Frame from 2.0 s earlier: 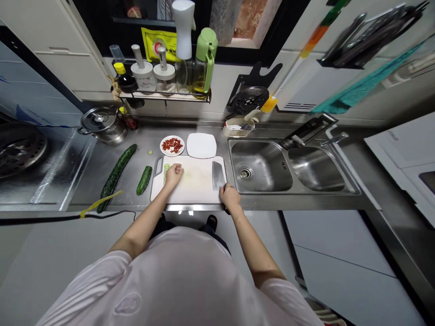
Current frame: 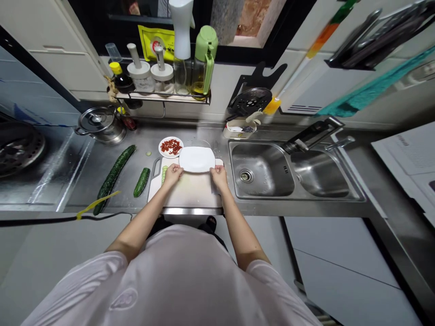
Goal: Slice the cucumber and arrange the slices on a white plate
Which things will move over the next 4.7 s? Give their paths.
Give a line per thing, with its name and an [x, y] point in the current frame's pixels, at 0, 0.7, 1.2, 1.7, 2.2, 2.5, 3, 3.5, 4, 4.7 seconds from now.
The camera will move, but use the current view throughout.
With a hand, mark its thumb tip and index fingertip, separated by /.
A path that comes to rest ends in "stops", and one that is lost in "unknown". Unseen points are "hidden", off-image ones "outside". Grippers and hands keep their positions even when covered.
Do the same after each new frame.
white square plate: [197, 159] [189, 178] [188, 180] stops
thin cucumber slice: hidden hidden hidden hidden hidden [165, 188] [165, 186] [166, 185] [171, 177] [177, 181]
left hand: [182, 169]/[180, 169] [177, 190]/[172, 190] [177, 193]/[173, 192] [170, 192]/[168, 192] [166, 193]/[161, 193] [163, 192]/[161, 192] [163, 191]/[161, 189] [163, 189]/[162, 189] [168, 178]/[166, 176] [172, 181]/[170, 177]
right hand: [211, 169]/[214, 168] [204, 189]/[207, 189] [203, 191]/[206, 190] [203, 191]/[206, 189] [204, 193]/[207, 189] [205, 194]/[209, 190] [205, 193]/[208, 189] [206, 190]/[209, 187] [195, 179]/[195, 176] [181, 178]/[181, 179]

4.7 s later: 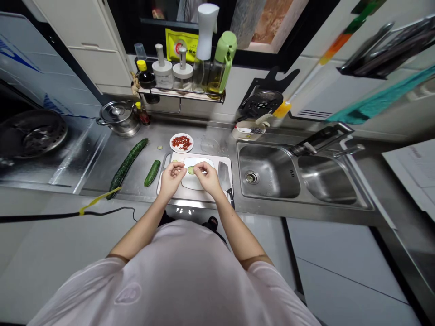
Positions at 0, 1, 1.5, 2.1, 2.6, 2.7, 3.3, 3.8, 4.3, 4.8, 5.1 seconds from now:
thin cucumber slice: [190, 170] [195, 167] [196, 166] [198, 164] [198, 163] stops
left hand: [187, 170]/[184, 166] [196, 171]/[192, 167] [198, 170]/[194, 166] [197, 167]/[196, 164] [196, 165]/[197, 163] [196, 165]/[197, 163] [196, 163]/[197, 161] [196, 162]/[197, 160] [195, 162]/[197, 160] stops

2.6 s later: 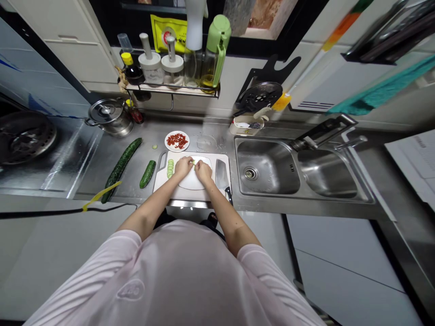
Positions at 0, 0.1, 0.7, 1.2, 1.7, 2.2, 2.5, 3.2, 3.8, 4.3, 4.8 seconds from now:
thin cucumber slice: hidden hidden hidden hidden hidden hidden hidden [170, 176] [170, 176] [171, 176] [184, 177]
left hand: [192, 164]/[194, 162] [193, 164]/[194, 162] [192, 162]/[193, 160] [192, 161]/[193, 159] [191, 161]/[193, 159] [191, 162]/[193, 158] [189, 163]/[191, 158] [163, 181]/[164, 178] [172, 179]/[167, 178] [170, 179]/[169, 179] [184, 177]/[184, 176]
right hand: [197, 165]/[197, 165] [197, 165]/[197, 165] [195, 166]/[195, 165] [195, 165]/[195, 164] [195, 165]/[194, 164] [195, 166]/[194, 163] [195, 166]/[194, 163] [204, 176]/[203, 173] [205, 179]/[202, 178] [205, 180]/[202, 179] [186, 178]/[185, 176]

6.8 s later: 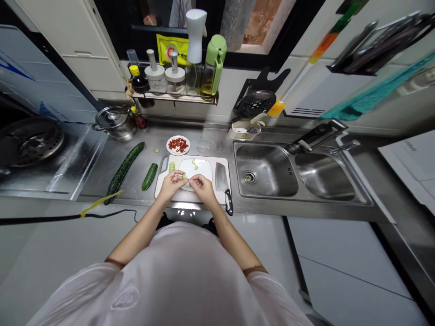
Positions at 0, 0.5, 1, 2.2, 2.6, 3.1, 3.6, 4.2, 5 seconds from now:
thin cucumber slice: [185, 177] [185, 174] [189, 172] [194, 164] stops
left hand: [187, 181]/[183, 174] [189, 178]/[184, 172] [192, 175]/[188, 170] [191, 165]/[190, 164] [189, 165]/[191, 164] [193, 163]/[192, 163] [193, 163]/[192, 163] [193, 164]/[192, 163] [193, 168]/[197, 166]
right hand: [190, 180]/[190, 181] [191, 178]/[191, 179] [193, 176]/[193, 177] [199, 162]/[196, 163] [197, 162]/[196, 163] [198, 164]/[198, 163] [197, 165]/[198, 164] [199, 164]/[200, 163] [198, 165]/[197, 166]

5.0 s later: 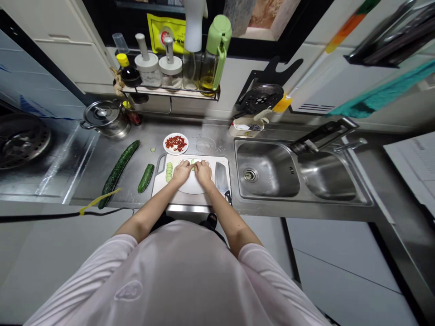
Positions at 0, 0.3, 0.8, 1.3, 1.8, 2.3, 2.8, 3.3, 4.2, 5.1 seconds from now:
thin cucumber slice: [169, 176] [169, 176] [169, 176] [169, 176] [169, 176] [169, 177] [169, 177] [180, 172] [189, 177] [196, 169]
left hand: [191, 169]/[195, 167] [192, 169]/[195, 167] [191, 169]/[195, 167] [185, 171]/[189, 168] [167, 183]/[169, 179] [170, 181]/[165, 181] [169, 180]/[166, 181] [177, 176]/[175, 171] [186, 176]/[190, 183] [197, 177]/[195, 170]
right hand: [196, 166]/[196, 166] [196, 166]/[196, 166] [197, 168]/[196, 166] [199, 175]/[198, 174] [201, 185]/[198, 185] [202, 189]/[199, 188] [205, 188]/[202, 187] [196, 179]/[195, 176] [194, 181]/[191, 179] [200, 177]/[199, 176]

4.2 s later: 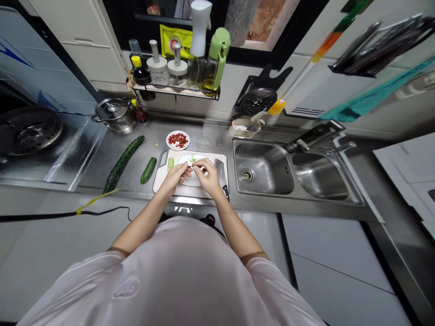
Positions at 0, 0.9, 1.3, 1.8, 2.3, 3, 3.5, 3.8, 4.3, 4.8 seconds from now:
thin cucumber slice: [190, 168] [196, 162] [199, 166] [203, 168] stops
left hand: [188, 162]/[191, 171] [198, 165]/[195, 161] [201, 168]/[198, 163] [202, 170]/[201, 168] stops
right hand: [195, 167]/[192, 166] [200, 166]/[199, 166] [202, 169]/[202, 169] [206, 172]/[205, 172] [205, 170]/[205, 171] [205, 170]/[205, 169] [206, 172]/[207, 171] stops

